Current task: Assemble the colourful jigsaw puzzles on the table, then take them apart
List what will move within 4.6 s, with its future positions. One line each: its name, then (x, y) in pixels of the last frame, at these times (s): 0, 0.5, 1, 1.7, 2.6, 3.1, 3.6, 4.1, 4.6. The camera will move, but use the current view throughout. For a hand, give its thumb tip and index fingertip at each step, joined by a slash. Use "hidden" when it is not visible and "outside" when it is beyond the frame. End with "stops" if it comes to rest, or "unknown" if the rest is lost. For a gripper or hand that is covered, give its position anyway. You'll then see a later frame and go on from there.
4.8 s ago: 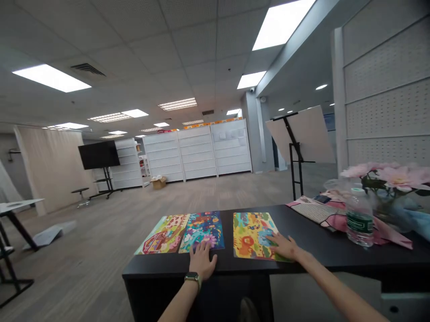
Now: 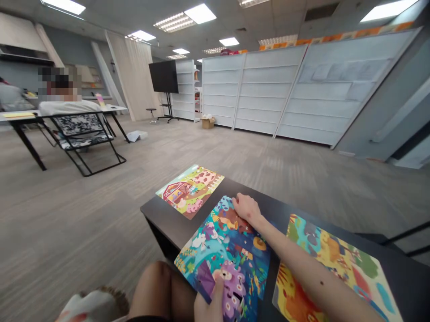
dark blue animal jigsaw puzzle: (227, 255) (247, 238) (252, 236) (258, 233) (256, 244) (256, 234) stops
left hand: (223, 271)/(218, 274) (243, 231)/(239, 234) unknown
right hand: (235, 198)/(238, 202) (271, 191)/(271, 198) (346, 257)/(339, 259) (324, 265)/(316, 245) (344, 263)/(333, 257) (346, 270)/(335, 273) (324, 281)/(315, 263) (336, 271)/(325, 260) (368, 287)/(327, 265)

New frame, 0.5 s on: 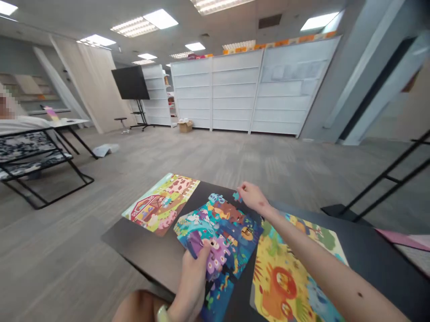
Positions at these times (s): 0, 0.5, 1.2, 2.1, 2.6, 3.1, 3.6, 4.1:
dark blue animal jigsaw puzzle: (220, 243) (224, 240) (230, 235) (228, 247) (228, 237) stops
right hand: (239, 189)/(240, 196) (305, 239)/(301, 241) (290, 252)/(282, 233) (304, 245)/(296, 241) (305, 252)/(299, 256) (290, 268)/(282, 252) (297, 256)/(289, 246) (318, 266)/(289, 253)

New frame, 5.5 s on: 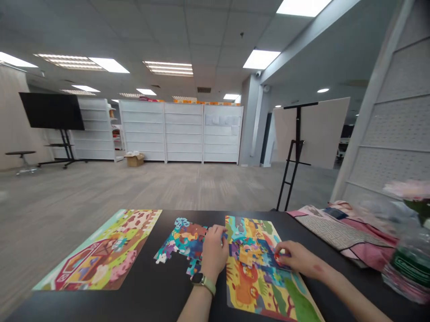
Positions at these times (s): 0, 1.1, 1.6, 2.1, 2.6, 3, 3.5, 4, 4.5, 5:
dark blue animal jigsaw puzzle: (191, 244) (199, 249) (216, 250) (234, 250) (241, 253) (243, 255) (244, 252) (247, 253) stops
left hand: (223, 239)/(230, 234) (212, 250)/(218, 232) (234, 229)/(231, 218) (231, 221)/(229, 213) (241, 256)/(239, 233) (228, 223)/(230, 218) (234, 233)/(237, 229) (246, 248)/(248, 231) (233, 220)/(232, 217) (231, 232)/(229, 225)
right hand: (281, 261)/(278, 258) (256, 229)/(254, 234) (257, 227)/(255, 234) (257, 227)/(255, 232) (257, 232)/(251, 229) (265, 234)/(259, 230) (262, 225)/(260, 226) (254, 242)/(254, 240) (257, 230)/(254, 233) (253, 240)/(249, 236)

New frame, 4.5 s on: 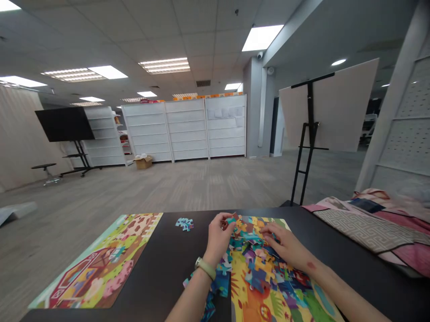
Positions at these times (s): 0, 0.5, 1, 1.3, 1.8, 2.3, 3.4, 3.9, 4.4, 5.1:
dark blue animal jigsaw puzzle: (252, 261) (252, 265) (249, 262) (249, 261) (261, 269) (267, 277) (279, 279) (289, 269) (285, 260) (280, 265)
left hand: (235, 223)/(235, 218) (233, 237)/(231, 228) (224, 254)/(224, 238) (230, 232)/(232, 226) (218, 291)/(213, 247) (184, 299)/(187, 272) (201, 284)/(191, 265) (275, 246)/(270, 249) (258, 231)/(265, 240) (277, 253)/(273, 238)
right hand: (264, 233)/(262, 236) (260, 245)/(255, 239) (241, 264)/(231, 248) (253, 239)/(245, 234) (246, 244)/(239, 243) (216, 266)/(210, 247) (223, 257)/(221, 241) (278, 226)/(270, 226) (275, 231)/(268, 235) (273, 230)/(267, 232)

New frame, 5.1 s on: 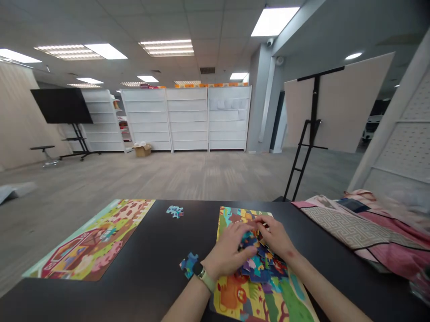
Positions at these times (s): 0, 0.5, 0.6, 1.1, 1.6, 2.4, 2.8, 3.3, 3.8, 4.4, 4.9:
dark blue animal jigsaw puzzle: (257, 253) (251, 238) (251, 238) (251, 238) (251, 238) (246, 239) (246, 234) (249, 238) (260, 230) (226, 250) (226, 250)
left hand: (256, 243)/(255, 229) (188, 283)/(197, 257) (186, 284)/(196, 257) (179, 210)/(178, 205) (195, 219)/(200, 211) (250, 282)/(242, 222) (242, 264)/(245, 234) (251, 277)/(249, 235) (248, 239)/(242, 214) (232, 216)/(232, 207) (118, 236)/(116, 229)
right hand: (258, 222)/(253, 223) (224, 265)/(220, 262) (222, 264)/(216, 261) (258, 229)/(252, 218) (247, 251)/(239, 230) (247, 257)/(241, 225) (256, 253)/(242, 232) (256, 235)/(249, 218) (263, 222)/(252, 216) (257, 228)/(250, 222) unknown

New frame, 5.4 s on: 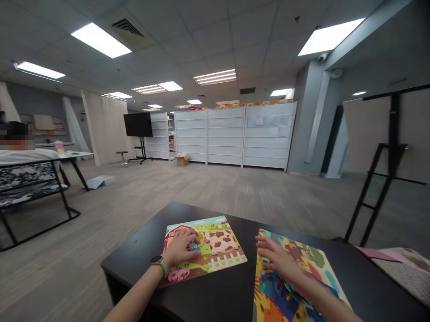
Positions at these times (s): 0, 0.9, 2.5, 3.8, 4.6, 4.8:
farm jigsaw puzzle with red barn: (202, 248) (213, 251) (210, 248) (228, 258) (238, 257) (235, 263)
left hand: (200, 253)/(198, 245) (217, 252)/(216, 239) (221, 260)/(219, 237) (229, 255)/(230, 236) (230, 262)/(225, 230) (236, 320)/(247, 262)

